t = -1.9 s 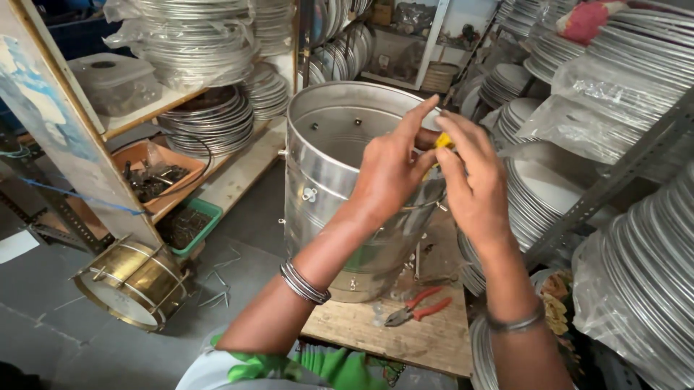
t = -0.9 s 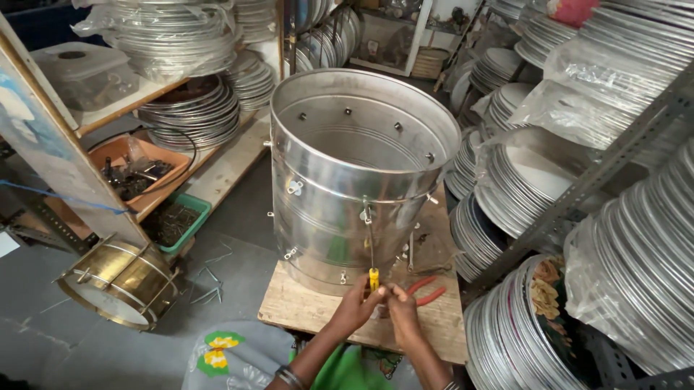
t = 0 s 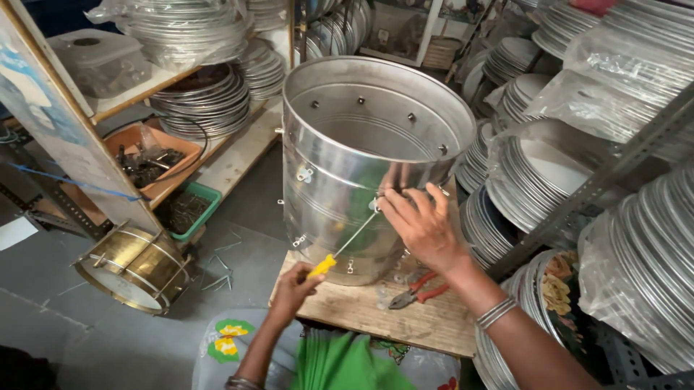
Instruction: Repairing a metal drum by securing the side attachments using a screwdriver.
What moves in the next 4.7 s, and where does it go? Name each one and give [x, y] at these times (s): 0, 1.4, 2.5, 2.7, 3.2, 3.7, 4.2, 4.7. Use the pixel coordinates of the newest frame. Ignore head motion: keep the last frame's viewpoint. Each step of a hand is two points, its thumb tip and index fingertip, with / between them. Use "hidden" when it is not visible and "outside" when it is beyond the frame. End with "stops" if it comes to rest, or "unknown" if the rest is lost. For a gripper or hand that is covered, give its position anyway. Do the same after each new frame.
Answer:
steel drum shell: [370, 169] [370, 169] [370, 169] [370, 169] [370, 169] [370, 169] [365, 156] [373, 150]
yellow-handled screwdriver: [336, 256] [433, 123] [430, 128] [430, 126] [428, 136] [426, 130] [529, 79] [553, 131]
left hand: [323, 277]/[319, 275] [456, 134]/[445, 98] [441, 138]/[438, 104] [433, 139]/[431, 115] [424, 121]/[420, 119] [420, 113]/[417, 127] [436, 168]/[404, 169] [438, 164]/[405, 170]
right hand: [396, 220]/[379, 200] [356, 256]/[380, 221] [447, 106]/[485, 50] [426, 106]/[449, 67] [433, 90]/[446, 64] [435, 83]/[439, 62] outside [603, 90]/[616, 78]

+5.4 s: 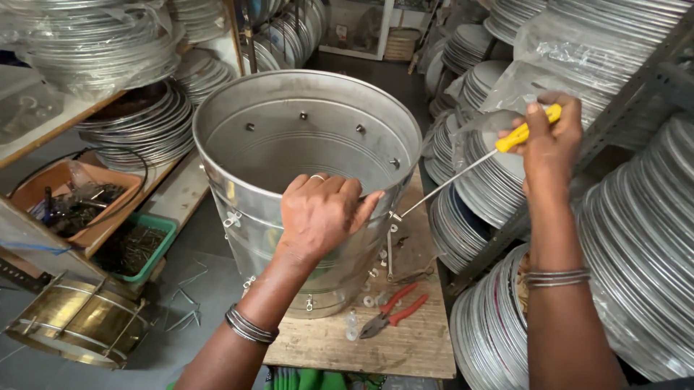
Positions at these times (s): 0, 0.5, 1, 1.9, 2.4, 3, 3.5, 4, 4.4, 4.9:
yellow-handled screwdriver: [496, 151] [489, 151] [442, 173] [385, 278] [412, 204] [455, 177] [404, 256] [375, 279] [412, 185] [451, 171]
right hand: [526, 109]/[538, 99] [508, 120]/[522, 106] [451, 146]/[454, 142] [365, 308]/[391, 283] [413, 195]/[420, 188] [481, 152]/[481, 150] [413, 265]/[404, 273] [346, 325]/[352, 309] [416, 148]/[425, 138] [464, 149]/[463, 151]

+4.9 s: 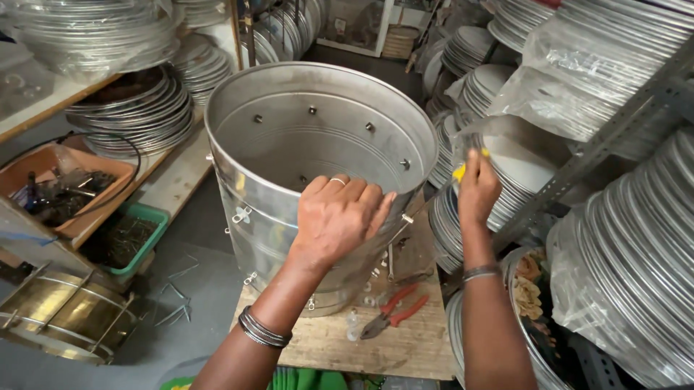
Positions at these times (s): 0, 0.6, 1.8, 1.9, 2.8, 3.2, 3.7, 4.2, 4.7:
steel drum shell: [318, 184] [319, 192] [320, 199] [321, 201] [311, 201] [307, 198] [307, 182] [314, 167] [315, 179]
yellow-handled screwdriver: [458, 175] [423, 246] [372, 282] [370, 281] [353, 294] [376, 267] [434, 184] [452, 173] [498, 143]
left hand: [391, 194]/[366, 206] [387, 196]/[355, 205] [379, 223]/[357, 205] [380, 224]/[358, 205] [377, 214]/[355, 205] [372, 200]/[354, 198] [376, 200]/[361, 199] [380, 199]/[362, 200] [383, 197]/[361, 196]
right hand: [473, 154]/[470, 156] [425, 249]/[424, 241] [348, 303]/[346, 308] [350, 299]/[344, 294] [329, 296]/[347, 285] [351, 241]/[368, 224] [446, 127]/[448, 112] [465, 117]/[467, 112] [543, 69]/[538, 89]

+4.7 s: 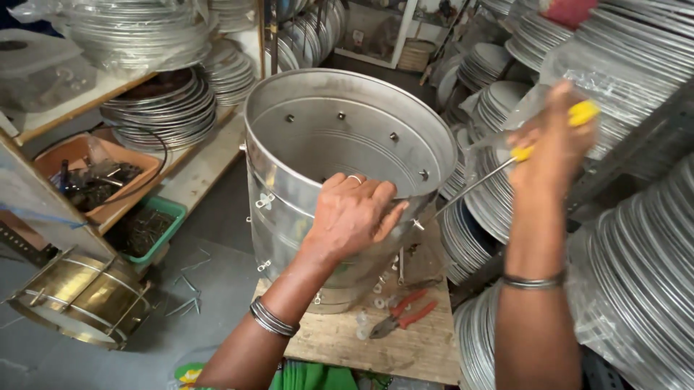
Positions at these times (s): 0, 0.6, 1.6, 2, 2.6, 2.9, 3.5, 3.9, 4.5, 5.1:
steel drum shell: [340, 184] [352, 197] [342, 186] [333, 196] [322, 200] [322, 195] [327, 191] [324, 185] [321, 190] [318, 188]
yellow-handled screwdriver: [513, 158] [484, 320] [490, 334] [490, 332] [543, 249] [502, 234] [448, 178] [437, 236] [345, 286] [317, 269]
left hand: [403, 204]/[383, 202] [410, 207]/[382, 205] [417, 194]/[391, 182] [343, 183]/[308, 190] [336, 171]/[309, 192] [337, 170]/[312, 190] [338, 157]/[318, 178] [341, 154]/[322, 175] [338, 154]/[320, 174] [343, 162]/[322, 174]
right hand: [560, 92]/[554, 110] [483, 297]/[479, 299] [497, 314]/[493, 314] [507, 312]/[501, 318] outside/[593, 263] [655, 240]/[552, 224] [478, 133]/[488, 126] [453, 222]/[445, 229] [315, 318]/[339, 287] [279, 305]/[284, 287]

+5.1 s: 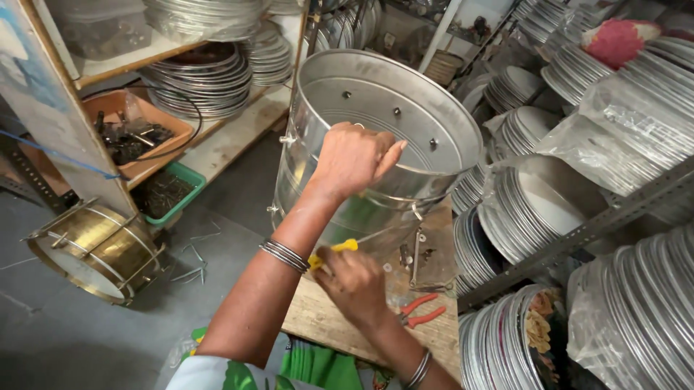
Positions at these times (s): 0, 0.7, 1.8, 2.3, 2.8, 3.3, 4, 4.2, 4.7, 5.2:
steel drum shell: [373, 168] [374, 163] [375, 166] [372, 164] [376, 166] [380, 159] [390, 157] [391, 156] [400, 150] [397, 150]
yellow-handled screwdriver: [356, 244] [477, 219] [356, 248] [357, 265] [355, 244] [478, 177] [488, 196] [488, 191] [483, 200] [427, 246]
left hand: [403, 147]/[379, 155] [402, 143]/[380, 150] [401, 144]/[380, 152] [402, 145]/[382, 153] [406, 149]/[387, 151] [413, 158]/[390, 162] [414, 167]/[390, 167] [415, 165]/[392, 165] [418, 181]/[390, 168] [417, 185]/[390, 172]
right hand: [314, 271]/[323, 255] [513, 213]/[510, 218] [329, 267]/[333, 267] [343, 264]/[353, 255] [342, 242]/[349, 239] [498, 132]/[510, 140] [527, 160]/[519, 172] [499, 175]/[511, 180] [476, 202]/[497, 197] [423, 245]/[421, 247]

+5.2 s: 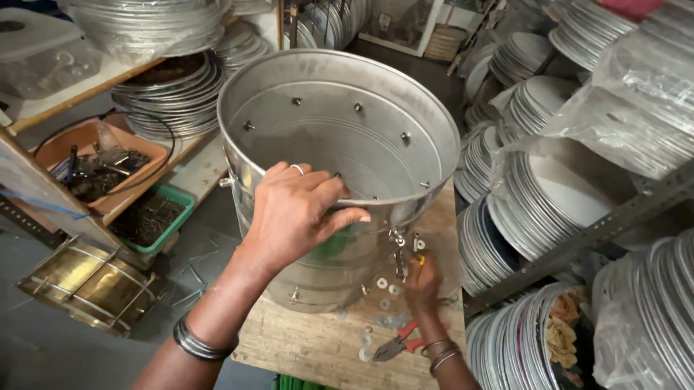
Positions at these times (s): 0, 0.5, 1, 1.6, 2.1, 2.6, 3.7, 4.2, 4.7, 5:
steel drum shell: [333, 177] [324, 186] [322, 199] [330, 210] [312, 189] [324, 184] [311, 215] [309, 214] [305, 211] [303, 205]
yellow-handled screwdriver: [419, 258] [383, 279] [367, 287] [395, 306] [390, 338] [390, 338] [546, 289] [522, 254] [439, 229] [441, 214]
left hand: [365, 219]/[328, 206] [368, 217]/[338, 203] [373, 219]/[338, 205] [370, 210]/[337, 198] [428, 186]/[415, 168] [440, 180]/[417, 165] [376, 216]/[336, 211] [375, 214]/[335, 212] [373, 234]/[332, 214] [370, 233]/[330, 212]
right hand: [414, 259]/[413, 259] [374, 282]/[363, 290] [363, 293]/[350, 306] [384, 317]/[392, 314] [385, 342]/[378, 350] [383, 345]/[376, 350] [572, 321]/[553, 279] [552, 268]/[504, 240] [468, 228]/[438, 212] [456, 195]/[448, 192]

